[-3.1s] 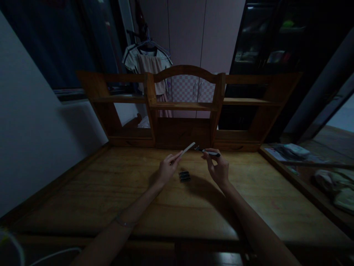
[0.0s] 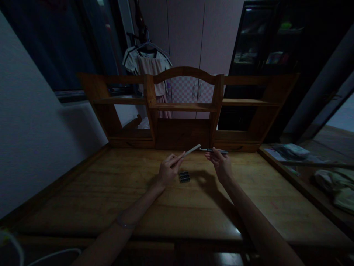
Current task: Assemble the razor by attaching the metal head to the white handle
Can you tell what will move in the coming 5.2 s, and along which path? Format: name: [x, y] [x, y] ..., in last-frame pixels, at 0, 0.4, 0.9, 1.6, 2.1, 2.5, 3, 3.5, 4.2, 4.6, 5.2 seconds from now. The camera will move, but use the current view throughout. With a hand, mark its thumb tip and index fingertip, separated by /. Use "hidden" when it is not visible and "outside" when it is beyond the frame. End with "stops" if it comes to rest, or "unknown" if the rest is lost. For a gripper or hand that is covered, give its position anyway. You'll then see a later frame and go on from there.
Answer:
silver and black razor handle: [213, 151] [210, 151] [209, 151] [208, 149] [208, 150] [201, 156] [200, 157] [204, 154] [201, 158] [204, 159] [206, 156]
right hand: [215, 149]/[213, 151] [213, 150]/[211, 152] [212, 151]/[212, 151] [213, 150]/[213, 150] [211, 151]/[210, 151] [202, 157]/[200, 157] [201, 157]/[198, 158] [204, 153]/[203, 159] [202, 157]/[199, 163] [204, 156]/[202, 165] [206, 155]/[204, 164]

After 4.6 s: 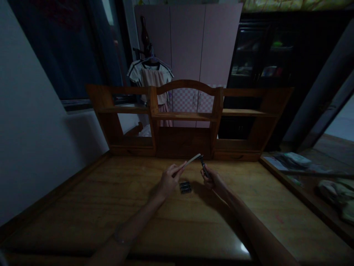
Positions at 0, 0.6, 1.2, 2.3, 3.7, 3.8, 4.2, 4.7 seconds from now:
white toothbrush: [186, 164] [186, 166] [187, 165] [167, 179] [163, 192] stops
left hand: [183, 170]/[185, 162] [184, 171]/[186, 163] [184, 171]/[186, 163] [167, 177]/[170, 172] [187, 193]/[186, 185] stops
right hand: [205, 166]/[203, 175] [207, 164]/[205, 175] [206, 166]/[205, 177] [209, 165]/[209, 174] [202, 172]/[203, 176] stops

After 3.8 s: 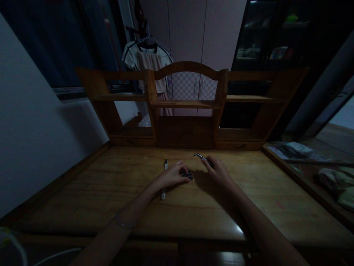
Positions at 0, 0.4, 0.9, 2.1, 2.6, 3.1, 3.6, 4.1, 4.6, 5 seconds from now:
silver and black razor handle: [204, 159] [204, 159] [203, 159] [204, 159] [204, 159] [204, 159] [204, 159] [204, 158] [197, 168] [196, 167]
razor blade cartridge head: [188, 175] [188, 175] [188, 175] [189, 174] [189, 175] [190, 174] [190, 174] [188, 166] stops
left hand: [189, 180]/[188, 173] [189, 180]/[187, 173] [189, 180]/[187, 173] [191, 176]/[189, 173] [189, 174]/[189, 173] [190, 174]/[190, 174] [191, 175]/[190, 174] [188, 167]/[188, 165] [188, 165]/[188, 161] [186, 164]/[189, 161]
right hand: [204, 161]/[205, 165] [204, 160]/[205, 164] [204, 161]/[205, 165] [204, 161]/[205, 165] [205, 161]/[205, 165] [205, 161]/[206, 165] [204, 161]/[206, 164] [203, 162]/[204, 162] [196, 168]/[198, 175] [197, 168]/[199, 175]

